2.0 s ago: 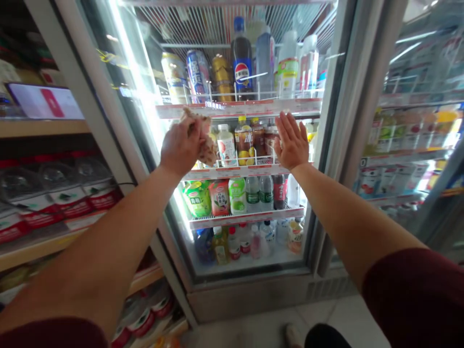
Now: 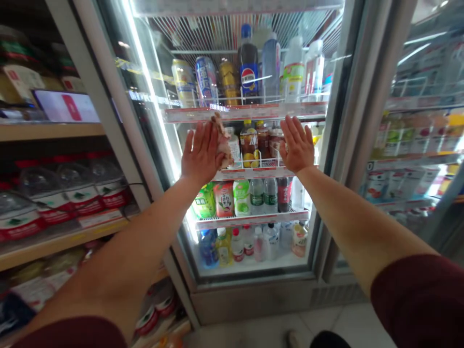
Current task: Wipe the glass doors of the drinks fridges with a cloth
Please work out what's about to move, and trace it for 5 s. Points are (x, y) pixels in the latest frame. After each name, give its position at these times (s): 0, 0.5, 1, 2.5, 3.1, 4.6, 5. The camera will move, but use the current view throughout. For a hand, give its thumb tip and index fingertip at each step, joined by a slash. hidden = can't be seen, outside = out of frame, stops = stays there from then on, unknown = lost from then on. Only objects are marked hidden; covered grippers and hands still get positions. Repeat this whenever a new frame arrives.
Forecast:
beige patterned cloth: (218, 141) (218, 138) (224, 148) (233, 165) (214, 146) (232, 181) (244, 176)
left hand: (224, 155)/(218, 125) (228, 156)/(224, 131) (233, 164)/(235, 144) (230, 179)/(243, 169) (225, 171)/(229, 152) (234, 191)/(244, 176) (245, 191)/(255, 177)

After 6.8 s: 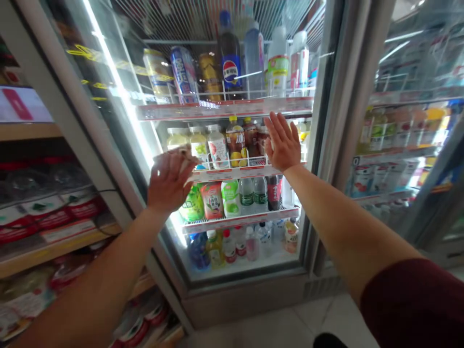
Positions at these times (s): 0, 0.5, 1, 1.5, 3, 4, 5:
beige patterned cloth: (176, 161) (172, 169) (220, 173) (223, 140) (245, 145) (244, 132) (245, 142)
left hand: (195, 185)/(198, 169) (193, 191)/(191, 173) (218, 189)/(231, 176) (226, 158)/(233, 145) (207, 141)/(196, 113) stops
right hand: (269, 141)/(263, 116) (269, 141)/(264, 115) (269, 141)/(263, 116) (270, 141)/(264, 116) (236, 156)/(231, 138) (239, 151)/(219, 138) (240, 126)/(231, 121)

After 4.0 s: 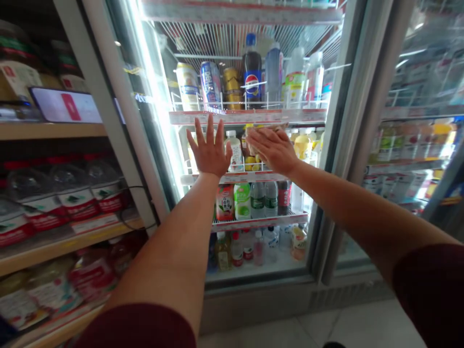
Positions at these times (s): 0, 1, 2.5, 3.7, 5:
beige patterned cloth: (265, 138) (265, 147) (251, 157) (244, 172) (287, 149)
right hand: (258, 155)/(243, 142) (262, 132)/(253, 128) (251, 162)/(235, 148) (249, 177)/(234, 171) (287, 163)/(278, 152)

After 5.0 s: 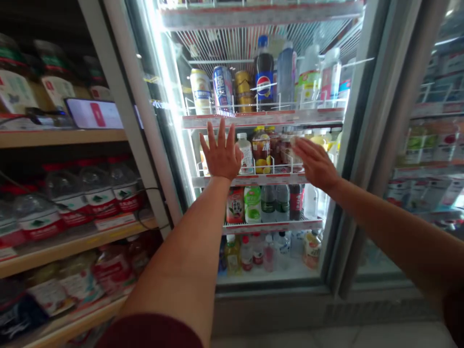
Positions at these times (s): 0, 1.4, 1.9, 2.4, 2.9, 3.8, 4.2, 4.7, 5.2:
beige patterned cloth: (301, 151) (258, 168) (297, 152) (252, 182) (233, 164) (240, 171) (247, 166) (265, 171) (249, 175)
right hand: (300, 166)/(290, 154) (264, 173)/(244, 167) (295, 161)/(284, 147) (259, 187)/(239, 184) (234, 174)/(217, 168) (241, 181)/(223, 175) (249, 173)/(232, 161) (266, 174)/(251, 162) (249, 180)/(231, 174)

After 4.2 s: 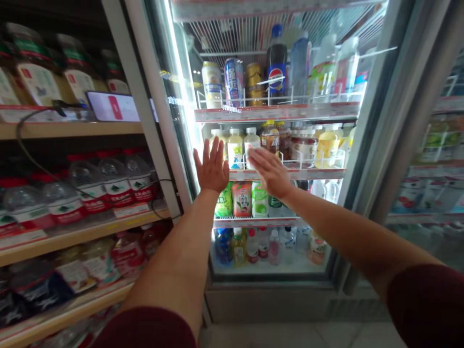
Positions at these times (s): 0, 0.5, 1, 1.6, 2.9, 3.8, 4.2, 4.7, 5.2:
beige patterned cloth: (259, 159) (276, 165) (260, 169) (272, 165) (315, 146) (285, 167) (320, 146) (277, 154) (327, 139)
right hand: (260, 167)/(244, 154) (277, 168)/(263, 155) (259, 174)/(242, 167) (272, 175)/(255, 167) (313, 153)/(299, 139) (285, 175)/(269, 168) (317, 154)/(307, 137) (276, 162)/(260, 152) (323, 148)/(316, 128)

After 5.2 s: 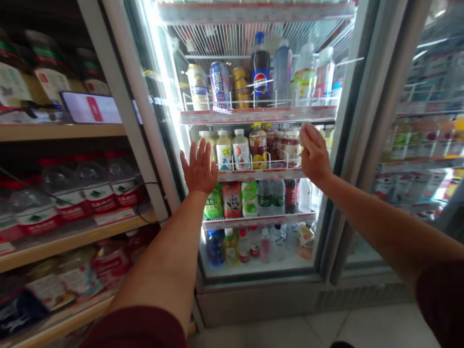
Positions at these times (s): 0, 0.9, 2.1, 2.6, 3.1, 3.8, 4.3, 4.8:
beige patterned cloth: (308, 140) (265, 153) (267, 155) (287, 183) (241, 181) (291, 183) (279, 171) (255, 159)
right hand: (305, 148)/(298, 130) (267, 163)/(252, 149) (266, 166)/(251, 154) (288, 185)/(273, 180) (241, 188)/(226, 185) (291, 186)/(276, 181) (280, 180)/(265, 172) (256, 169)/(239, 159)

